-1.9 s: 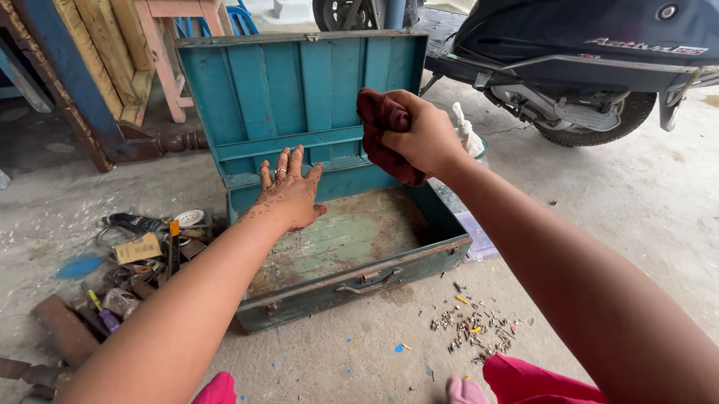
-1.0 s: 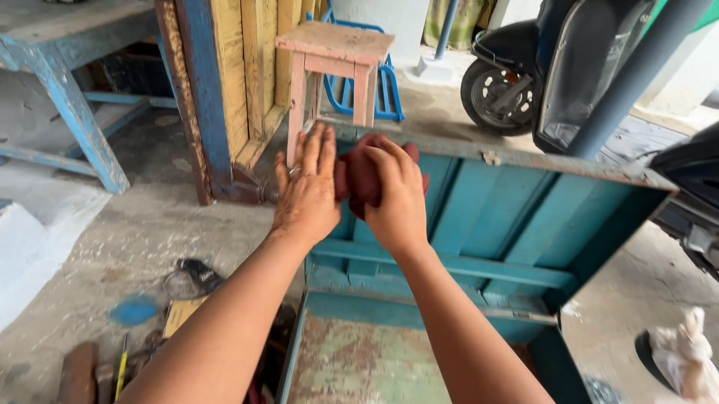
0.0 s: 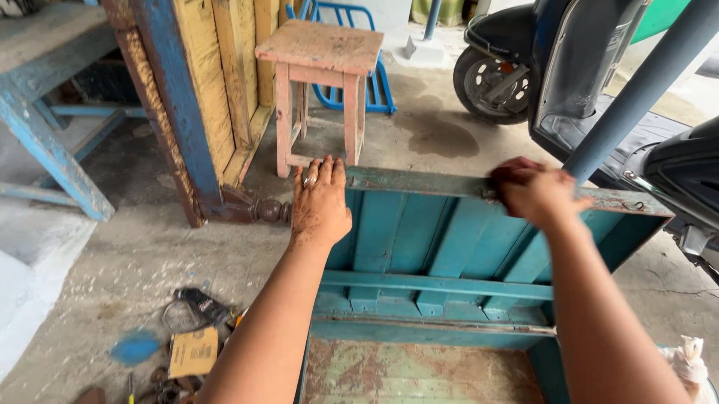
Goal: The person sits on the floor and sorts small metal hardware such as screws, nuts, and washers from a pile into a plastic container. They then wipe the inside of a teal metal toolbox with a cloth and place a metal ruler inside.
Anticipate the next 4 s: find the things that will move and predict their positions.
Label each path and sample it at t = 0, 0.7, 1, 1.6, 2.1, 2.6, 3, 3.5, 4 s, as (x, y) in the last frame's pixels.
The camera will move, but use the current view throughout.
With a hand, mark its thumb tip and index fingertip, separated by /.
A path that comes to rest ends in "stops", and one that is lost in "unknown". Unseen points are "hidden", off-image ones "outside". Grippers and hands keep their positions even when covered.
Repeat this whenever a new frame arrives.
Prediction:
maroon cloth: (515, 183) (514, 163) (346, 156) (347, 199) (341, 264) (360, 293) (363, 297) (371, 295) (369, 294)
left hand: (340, 203)/(336, 159) (334, 207)/(333, 160) (343, 191)/(337, 155) (317, 181)/(309, 155) (323, 217)/(309, 191) (313, 244)/(311, 225) (315, 262)/(298, 240) (309, 310)/(299, 278) (305, 322)/(296, 281)
right hand: (501, 180)/(512, 177) (508, 188)/(531, 170) (350, 187)/(354, 149) (343, 227)/(344, 217) (333, 256)/(342, 227) (326, 294)/(321, 266) (310, 323)/(306, 285) (328, 311)/(310, 285) (330, 314)/(314, 285)

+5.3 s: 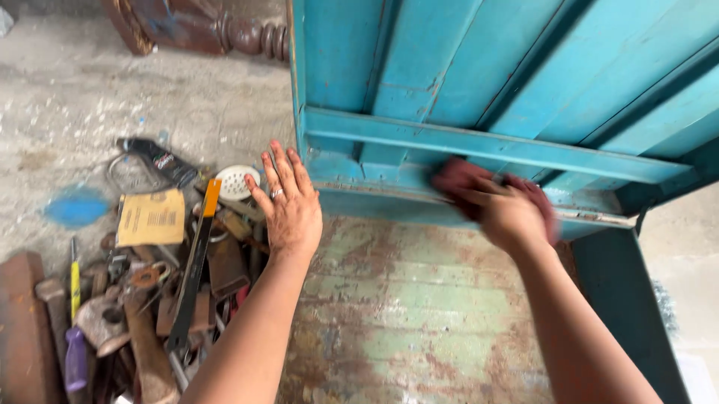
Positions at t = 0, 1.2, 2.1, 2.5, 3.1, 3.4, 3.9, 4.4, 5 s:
maroon cloth: (483, 193) (498, 152) outside (582, 200) (568, 179) outside (682, 164) (606, 194) (592, 201)
left hand: (313, 192)/(288, 151) (404, 189)/(427, 122) (493, 96)/(634, 15) (570, 116)/outside (496, 168)/(570, 129) (483, 183)/(537, 135) (494, 199)/(534, 142) (389, 208)/(411, 162) (354, 218)/(343, 159)
right hand: (473, 208)/(463, 191) (517, 124)/(516, 108) outside (556, 192)/(575, 160) (577, 190)/(587, 172) outside (660, 179)/(669, 170) (601, 210)/(593, 195) (577, 199)/(579, 196)

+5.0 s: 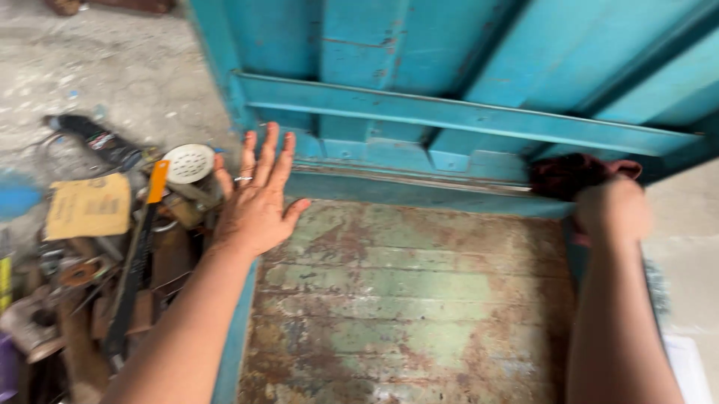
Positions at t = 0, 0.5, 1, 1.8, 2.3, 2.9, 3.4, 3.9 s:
maroon cloth: (579, 177) (536, 161) (355, 150) (347, 151) (456, 204) (569, 258) (406, 278) (270, 382)
left hand: (306, 202)/(287, 135) (286, 211)/(292, 136) (288, 214)/(287, 134) (267, 186)/(259, 126) (293, 197)/(276, 145) (297, 201)/(282, 153) (274, 202)/(260, 153) (272, 244)/(265, 187)
right hand: (562, 175)/(564, 172) (547, 163)/(557, 157) (416, 177)/(418, 172) (360, 173)/(360, 156) unknown

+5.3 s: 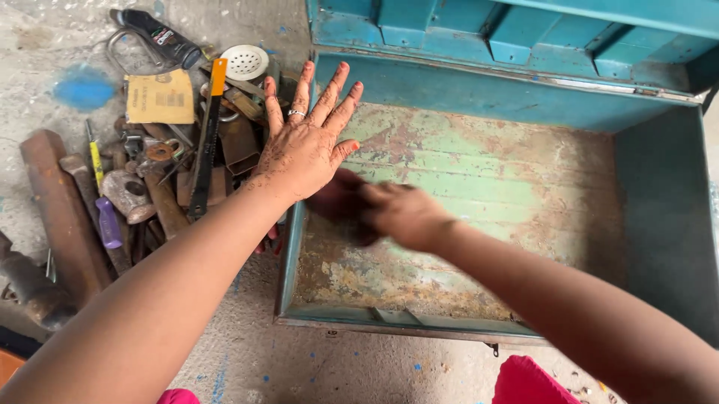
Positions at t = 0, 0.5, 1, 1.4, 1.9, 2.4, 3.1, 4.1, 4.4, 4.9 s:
maroon cloth: (343, 202) (451, 114) (705, 197) (387, 75) (697, 113) (548, 65) (576, 81) (599, 382) hidden outside
left hand: (358, 142)/(361, 84) (331, 104)/(322, 42) (334, 114)/(334, 54) (349, 107)/(355, 46) (352, 115)/(360, 63) (361, 125)/(364, 73) (362, 133)/(366, 81) (359, 321)/(355, 132) unknown
right hand: (377, 220)/(373, 205) (440, 134)/(470, 114) (642, 127)/(646, 129) (427, 109)/(397, 98) (672, 123)/(676, 123) (557, 95)/(560, 87) (552, 115)/(555, 95) (645, 219)/(595, 138) unknown

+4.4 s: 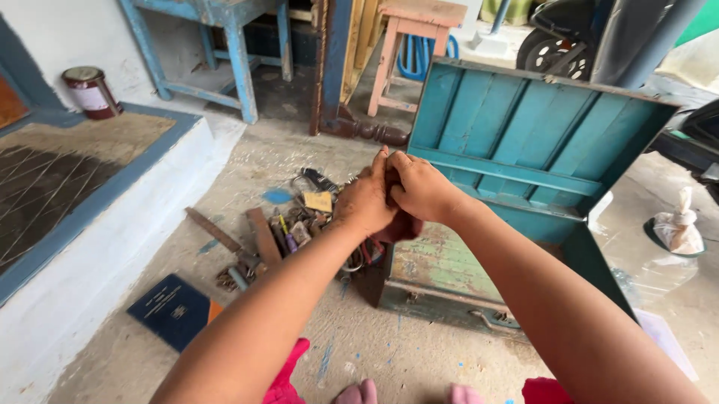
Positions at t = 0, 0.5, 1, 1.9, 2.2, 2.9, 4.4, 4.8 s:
maroon cloth: (400, 222) (346, 247) (303, 268) (127, 386) stops
red-handled pliers: hidden hidden hidden hidden hidden hidden (362, 267) (364, 204)
left hand: (403, 209)/(383, 147) (335, 230)/(331, 208) (290, 242)/(296, 221) (195, 265)/(172, 259) (222, 231)/(213, 224) (261, 223)/(243, 182) (321, 233)/(314, 226) (356, 194)/(354, 227)
right hand: (398, 187)/(391, 165) (352, 215)/(351, 205) (327, 236)/(332, 234) (325, 236)/(317, 232) (323, 222)/(315, 211) (334, 196)/(335, 167) (371, 246)/(377, 249) (383, 200)/(372, 195)

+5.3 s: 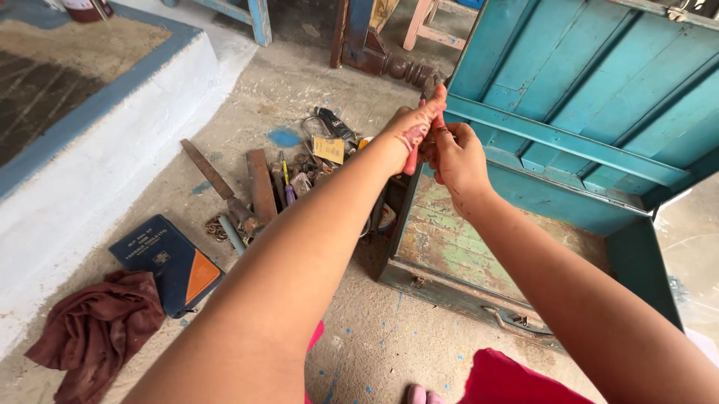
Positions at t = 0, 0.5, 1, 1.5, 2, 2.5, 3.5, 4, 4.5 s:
red-handled pliers: (427, 121) (445, 165) (415, 206) (406, 223) (404, 222) (403, 224) (400, 192) stops
black ruler-like blade with orange tip: (362, 145) (362, 145) (362, 145) (362, 145) (362, 145) (340, 151) (339, 159) (353, 159) (365, 162)
left hand: (434, 84)/(445, 116) (437, 150)/(445, 169) (372, 199)/(366, 189) (373, 193)/(374, 180) (356, 193)/(359, 179) (333, 200)/(329, 184) (332, 202)/(328, 202) (354, 197)/(348, 195) (367, 209)/(358, 202)
right hand: (439, 121)/(432, 131) (442, 160)/(451, 183) (408, 217)/(423, 224) (402, 231)/(413, 217) (403, 213)/(412, 217) (403, 207)/(406, 209) (370, 202)/(368, 183) (372, 201)/(367, 185) (378, 198)/(371, 189)

